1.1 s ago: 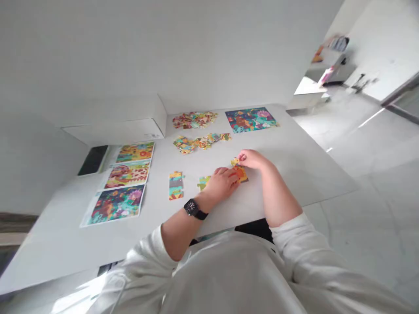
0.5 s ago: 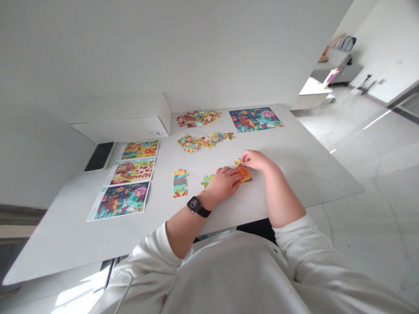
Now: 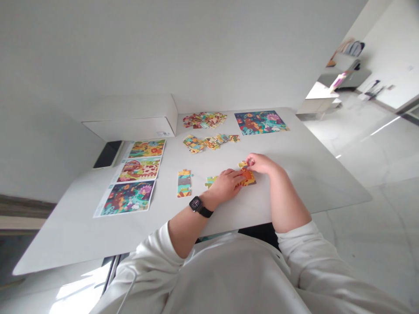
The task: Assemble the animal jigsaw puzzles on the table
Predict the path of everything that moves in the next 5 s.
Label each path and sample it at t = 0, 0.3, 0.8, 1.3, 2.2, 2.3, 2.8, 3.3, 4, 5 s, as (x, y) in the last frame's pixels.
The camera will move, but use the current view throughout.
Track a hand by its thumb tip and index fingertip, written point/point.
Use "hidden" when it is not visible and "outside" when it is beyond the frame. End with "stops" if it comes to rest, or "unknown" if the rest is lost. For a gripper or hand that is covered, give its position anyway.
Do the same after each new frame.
orange and yellow striped puzzle piece: hidden hidden hidden hidden hidden hidden (192, 141) (203, 145) (221, 165) (216, 160)
left hand: (240, 185)/(248, 179) (241, 186)/(247, 180) (241, 181)/(245, 175) (230, 164)/(227, 173) (182, 146)/(181, 142) (186, 145)/(183, 142) (190, 145)/(187, 143) (199, 144)/(197, 144) (194, 154)/(194, 160) (212, 167)/(209, 165)
right hand: (247, 170)/(246, 165) (249, 169)/(247, 165) (246, 161)/(246, 160) (229, 163)/(229, 167) (233, 159)/(230, 155) (233, 160)/(229, 155) (233, 160)/(229, 156) (237, 155)/(234, 153) (223, 165)/(226, 163) (219, 163)/(225, 163)

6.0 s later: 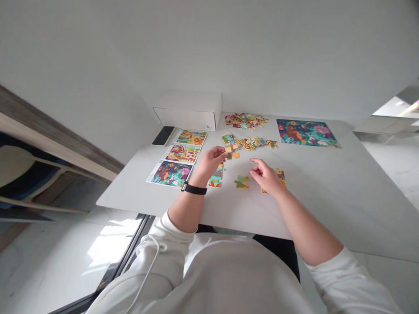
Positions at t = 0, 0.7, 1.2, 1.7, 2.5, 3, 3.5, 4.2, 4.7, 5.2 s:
orange and yellow striped puzzle piece: (232, 152) (218, 158) (219, 159) (219, 160) (218, 162) stops
green and turquoise puzzle piece: (228, 138) (228, 138) (228, 138) (228, 138) (228, 138) (228, 138) (228, 138) (226, 139) (228, 133) (238, 152)
left hand: (229, 154)/(225, 153) (215, 159)/(215, 158) (214, 159)/(215, 157) (215, 160)/(215, 157) (219, 164)/(220, 162) (217, 164)/(220, 163) (210, 149)/(215, 150) (207, 145)/(211, 149) (209, 145)/(212, 149) (216, 152)/(218, 155)
right hand: (250, 172)/(248, 161) (231, 164)/(224, 160) (227, 170)/(220, 164) (226, 170)/(220, 165) (224, 173)/(219, 168) (224, 175)/(218, 170) (244, 151)/(240, 147) (222, 144)/(228, 137) (225, 137)/(228, 127) (237, 159)/(238, 146)

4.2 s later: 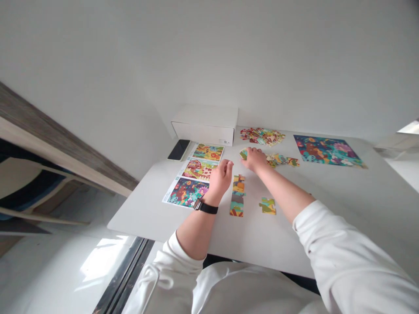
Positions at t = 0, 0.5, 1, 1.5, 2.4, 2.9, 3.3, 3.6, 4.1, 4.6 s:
green and turquoise puzzle piece: (244, 154) (246, 148) (266, 172) (270, 205) (262, 204) (255, 207) (249, 207) stops
left hand: (230, 162)/(232, 166) (232, 163)/(234, 166) (239, 170)/(240, 173) (258, 189)/(252, 190) (253, 200)/(250, 193) (244, 189)/(242, 189) (244, 196)/(243, 194) (245, 198)/(243, 195) (244, 204)/(244, 194) (244, 203)/(244, 194)
right hand: (240, 160)/(245, 152) (243, 152)/(246, 142) (264, 180)/(265, 165) (270, 210)/(265, 195) (265, 212)/(258, 199) (261, 213)/(254, 208) (256, 214)/(250, 209) (255, 215)/(249, 210) (265, 207)/(260, 197) (265, 209)/(261, 199)

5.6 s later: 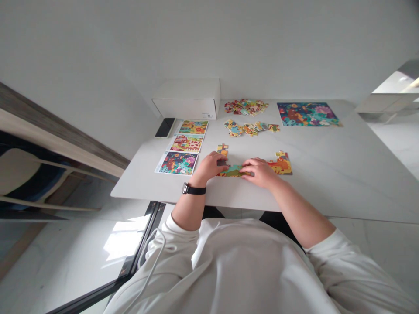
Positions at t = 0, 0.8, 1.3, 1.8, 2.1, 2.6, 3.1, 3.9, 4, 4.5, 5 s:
left hand: (226, 168)/(227, 161) (225, 164)/(226, 159) (228, 146)/(228, 143) (226, 137)/(218, 149) (226, 136)/(217, 148) (213, 129)/(221, 146) stops
right hand: (242, 176)/(239, 173) (239, 173)/(235, 170) (241, 171)/(238, 166) (243, 168)/(238, 166) (252, 157)/(246, 154) (239, 136)/(239, 128) (239, 133)/(239, 125) (241, 138)/(236, 127) (241, 138)/(236, 128) (233, 136)/(232, 122) (240, 136)/(239, 126)

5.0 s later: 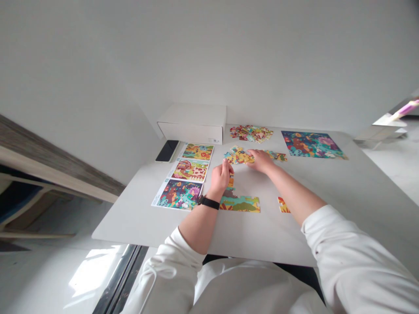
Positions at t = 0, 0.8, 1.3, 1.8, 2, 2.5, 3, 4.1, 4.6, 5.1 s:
yellow and lime puzzle piece: hidden hidden hidden hidden hidden hidden hidden (262, 156) (275, 184) (267, 192)
left hand: (226, 158)/(232, 175) (226, 158)/(233, 175) (227, 158)/(234, 175) (228, 159)/(234, 175) (228, 159)/(234, 175) (229, 159)/(235, 175) (229, 159)/(235, 175) (232, 160)/(235, 175) (256, 181)/(254, 179) (262, 193)/(260, 189)
right hand: (247, 163)/(246, 152) (240, 161)/(240, 152) (246, 164)/(243, 153) (249, 161)/(245, 150) (247, 163)/(244, 151) (250, 166)/(244, 152) (250, 164)/(244, 150) (263, 152)/(263, 148) (280, 182)/(279, 177) (270, 191)/(268, 184)

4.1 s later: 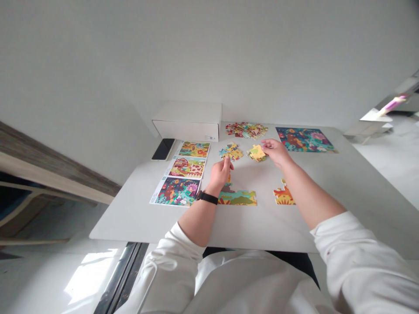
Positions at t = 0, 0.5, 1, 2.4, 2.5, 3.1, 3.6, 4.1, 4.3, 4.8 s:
yellow and lime puzzle piece: (258, 152) (271, 179) (264, 187) (259, 197) stops
left hand: (229, 156)/(232, 170) (253, 175)/(251, 174) (258, 187)/(256, 183) (253, 194)/(251, 191) stops
right hand: (258, 147)/(258, 144) (275, 176)/(274, 171) (266, 184)/(264, 179) (262, 194)/(259, 189) (262, 195)/(259, 189) (282, 181)/(278, 177) (278, 186)/(277, 179) (276, 190)/(276, 188) (276, 191)/(276, 189) (275, 193)/(275, 191)

